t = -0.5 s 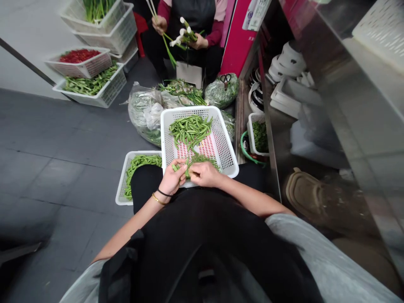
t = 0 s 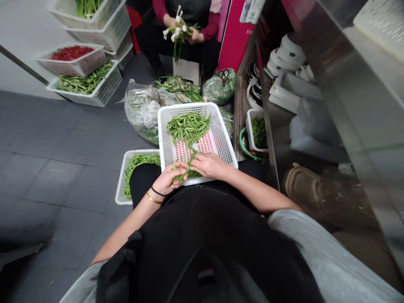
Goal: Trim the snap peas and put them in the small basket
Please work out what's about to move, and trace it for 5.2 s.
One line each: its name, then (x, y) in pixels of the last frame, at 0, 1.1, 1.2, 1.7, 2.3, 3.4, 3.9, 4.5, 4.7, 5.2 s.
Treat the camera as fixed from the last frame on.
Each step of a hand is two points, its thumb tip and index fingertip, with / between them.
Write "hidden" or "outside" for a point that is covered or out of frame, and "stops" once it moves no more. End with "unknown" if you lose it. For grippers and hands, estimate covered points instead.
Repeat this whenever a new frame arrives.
small handful of snap peas: (175, 168) (167, 161) (171, 160) (168, 152) (171, 156) hidden (169, 156) (180, 157) (178, 156) (169, 155)
green snap pea pod: hidden (190, 147) (185, 154) (184, 151) (183, 157) (185, 169) (181, 160) hidden hidden hidden
left hand: (187, 171)/(187, 170) (179, 159)/(177, 160) (183, 159)/(182, 158) (181, 149)/(179, 151) (183, 154)/(181, 154) (193, 174)/(192, 175) (180, 150)/(179, 155) (190, 160)/(187, 153) (193, 163)/(191, 155) (172, 146)/(171, 150)
right hand: (193, 168)/(194, 164) (195, 153)/(196, 152) (193, 158)/(194, 157) (188, 155)/(188, 154) (186, 163)/(189, 166) (192, 171)/(197, 171) (191, 157)/(193, 159) (200, 159)/(199, 160) (201, 163)/(203, 164) (195, 149)/(197, 156)

